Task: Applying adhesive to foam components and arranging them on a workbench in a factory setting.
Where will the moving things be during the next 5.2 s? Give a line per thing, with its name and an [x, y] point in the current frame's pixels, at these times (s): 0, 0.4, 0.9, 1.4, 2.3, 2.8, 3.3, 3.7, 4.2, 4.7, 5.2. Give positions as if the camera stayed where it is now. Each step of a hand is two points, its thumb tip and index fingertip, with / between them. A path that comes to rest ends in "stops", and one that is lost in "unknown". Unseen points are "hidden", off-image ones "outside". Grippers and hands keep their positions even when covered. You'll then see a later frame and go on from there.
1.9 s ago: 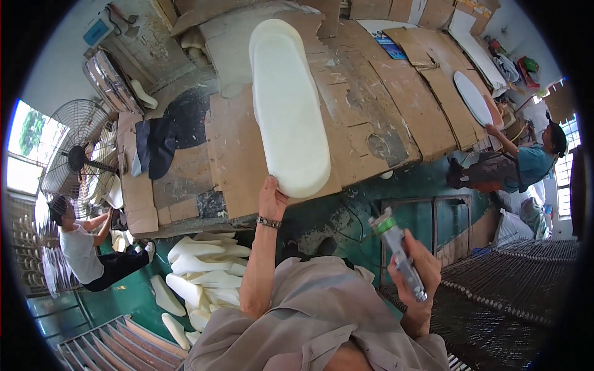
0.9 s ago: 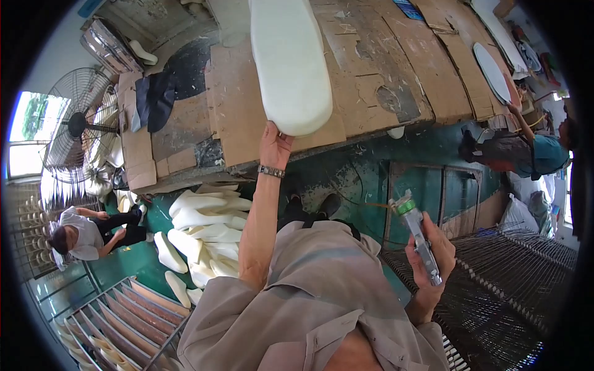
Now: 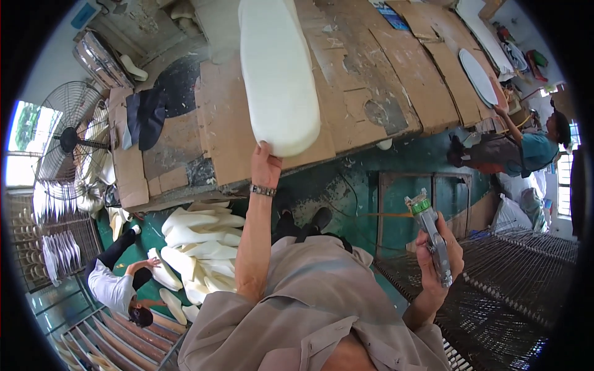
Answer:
metal spray gun with green collar: [431, 237] [408, 210] [351, 154] [349, 167] [375, 150] [391, 154] [395, 182] [400, 194] [410, 211] [418, 225] [418, 168]
white foam seat pad: [278, 74] [273, 70] [190, 75] [131, 133] [140, 136] stops
white foam seat pad: hidden hidden [271, 45] [271, 45] [271, 45] [271, 45] [276, 52] [277, 55] [278, 61] [278, 59] [269, 53]
left hand: [260, 141]/[267, 130] [268, 139]/[267, 127] [209, 144]/[212, 130] [146, 153]/[152, 149] [306, 115]/[262, 93] [306, 113]/[261, 90] [288, 119]/[267, 111] [270, 121]/[267, 111] [269, 122]/[267, 112] [264, 120]/[265, 110] [265, 106]/[270, 97]
right hand: [419, 245]/[437, 213] [395, 219]/[416, 182] [342, 161]/[350, 131] [344, 179]/[353, 148] [368, 161]/[383, 123] [379, 166]/[396, 130] [393, 187]/[409, 154] [396, 199]/[409, 168] [402, 218]/[415, 189] [414, 230]/[424, 201] [408, 182]/[422, 149]

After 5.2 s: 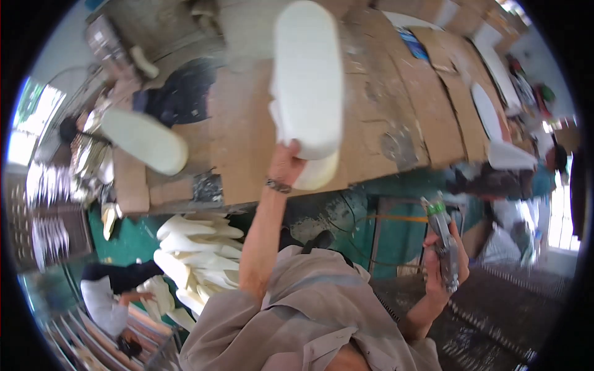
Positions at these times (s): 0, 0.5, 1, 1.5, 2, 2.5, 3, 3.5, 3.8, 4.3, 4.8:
metal spray gun with green collar: [443, 241] [405, 233] [396, 230] [412, 242] [412, 276] [421, 284] [415, 298] [429, 297] [441, 279] [410, 253] [381, 240]
white foam seat pad: [308, 80] [181, 82] [184, 99] stops
white foam seat pad: hidden [313, 109] [313, 109] [312, 108] [315, 108] [315, 111] [318, 118] [319, 118] [317, 111] [224, 90] [155, 95]
left hand: [296, 137]/[299, 125] [199, 115]/[202, 107] [243, 140]/[242, 141] [293, 170]/[294, 163] [286, 174]/[291, 173] [286, 173]/[290, 171] [285, 172]/[289, 169] [285, 173]/[289, 170] [289, 171]/[293, 162] [242, 151]/[238, 138] [166, 127]/[169, 120]
right hand: [433, 253]/[450, 223] [398, 242]/[412, 212] [388, 243]/[406, 209] [400, 253]/[417, 222] [412, 279]/[427, 252] [412, 295]/[428, 268] [412, 307]/[424, 280] [424, 303]/[437, 278] [430, 284]/[448, 260] [402, 261]/[416, 232] [377, 251]/[387, 217]

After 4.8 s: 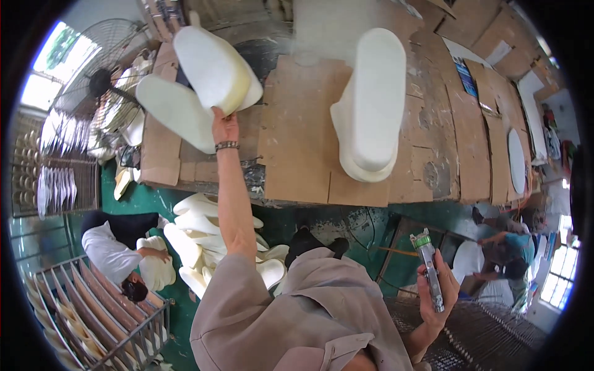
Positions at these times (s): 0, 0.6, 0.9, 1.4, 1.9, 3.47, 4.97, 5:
metal spray gun with green collar: [429, 269] [432, 254] [451, 241] [464, 247] [481, 270] [462, 237] [409, 145] [409, 145]
white foam seat pad: [379, 98] [379, 98] [379, 98] [382, 104] [386, 120] [384, 111] stops
stack of foam seat pads: [156, 262] [156, 262] [156, 262] [156, 262] [156, 262] [302, 157] [253, 141] [252, 142]
white foam seat pad: hidden hidden hidden hidden hidden [283, 159] [233, 148] [233, 149]
left hand: [213, 107]/[216, 101] [201, 114]/[212, 108] [323, 149]/[317, 145] [373, 157]/[351, 151] [374, 175]/[350, 166] [343, 162]/[324, 138] [245, 165]/[200, 125] [246, 166]/[200, 127]
right hand: [422, 277]/[438, 250] [424, 269]/[438, 243] [428, 261]/[452, 233] [441, 262]/[460, 239] [458, 272]/[474, 250] [449, 236]/[459, 218] [303, 116]/[294, 123] [302, 116]/[294, 122]

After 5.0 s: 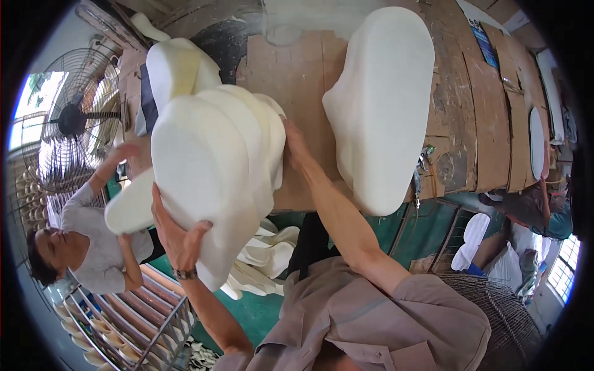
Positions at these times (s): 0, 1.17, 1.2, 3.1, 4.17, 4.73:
metal spray gun with green collar: [422, 165] [422, 165] [422, 165] [434, 169] [370, 321] outside
white foam seat pad: [209, 70] [209, 70] [209, 70] [209, 70] [142, 142] [134, 158]
stack of foam seat pads: [223, 170] [241, 138] [235, 138] [270, 112] stops
white foam seat pad: [202, 184] [229, 140] [223, 142] [261, 117] stops
left hand: [213, 219]/[154, 182] [218, 107]/[154, 99] [213, 111]/[151, 101] [220, 178]/[204, 164] [151, 189]/[152, 178] [254, 203]/[242, 180]
right hand: [284, 115]/[276, 121] [292, 53]/[284, 59] [291, 55]/[282, 60] [424, 175]/[433, 168] [385, 302]/[402, 283] [348, 358]/[377, 341]

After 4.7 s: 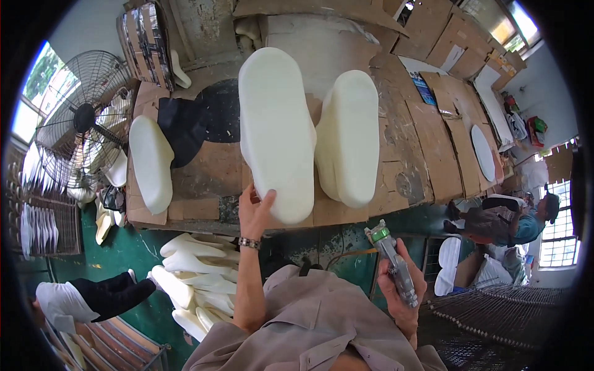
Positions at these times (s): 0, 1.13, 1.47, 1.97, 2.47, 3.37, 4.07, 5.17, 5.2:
metal spray gun with green collar: [394, 262] [395, 273] [403, 280] [398, 302] [410, 307] [397, 266] [373, 259] [379, 269] [379, 271]
white foam seat pad: [277, 134] [282, 135] [281, 138] [283, 146] [287, 153] [263, 166] [170, 166] [134, 215] [134, 215]
left hand: [271, 192]/[257, 183] [272, 190]/[261, 178] [266, 192]/[260, 183] [267, 215]/[270, 211] [264, 215]/[269, 209] [278, 207]/[276, 198] [188, 213]/[184, 206] [278, 200]/[265, 188] [277, 200]/[264, 189]
right hand: [381, 275]/[397, 244] [385, 285]/[404, 253] [388, 293]/[406, 262] [394, 307]/[408, 280] [402, 316]/[416, 290] [385, 278]/[395, 248] [366, 269]/[370, 239] [365, 275]/[381, 241] [362, 280]/[378, 245]

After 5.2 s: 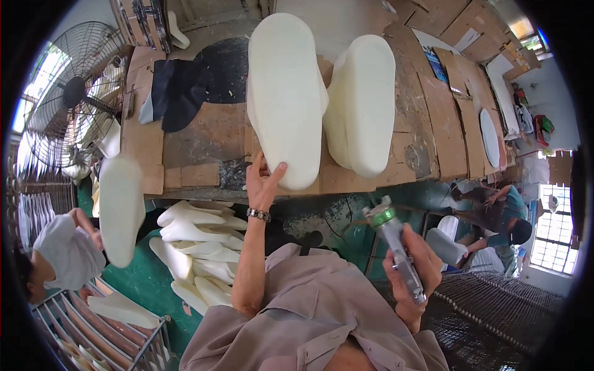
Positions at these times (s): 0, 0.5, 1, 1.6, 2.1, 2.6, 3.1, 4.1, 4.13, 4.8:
metal spray gun with green collar: [397, 250] [409, 273] [409, 304] [412, 309] [430, 276] [392, 261] [377, 258] [398, 273] [395, 276] [398, 299]
white foam seat pad: [285, 101] [287, 107] [292, 113] [289, 112] [283, 116] [143, 136] [153, 147] stops
left hand: [284, 166]/[269, 153] [269, 179]/[272, 172] [268, 184]/[271, 173] [265, 182]/[272, 172] [272, 183]/[269, 164] [160, 182]/[158, 172] [246, 167]/[245, 160] [256, 216]/[255, 216] [257, 219]/[256, 219] [261, 196]/[263, 190]
right hand: [386, 263]/[405, 226] [399, 280]/[414, 254] [405, 309]/[417, 285] [406, 322]/[417, 293] [415, 286]/[437, 254] [383, 271]/[397, 239] [372, 264]/[392, 231] [387, 280]/[407, 252] [387, 283]/[406, 255] [392, 309]/[403, 284]

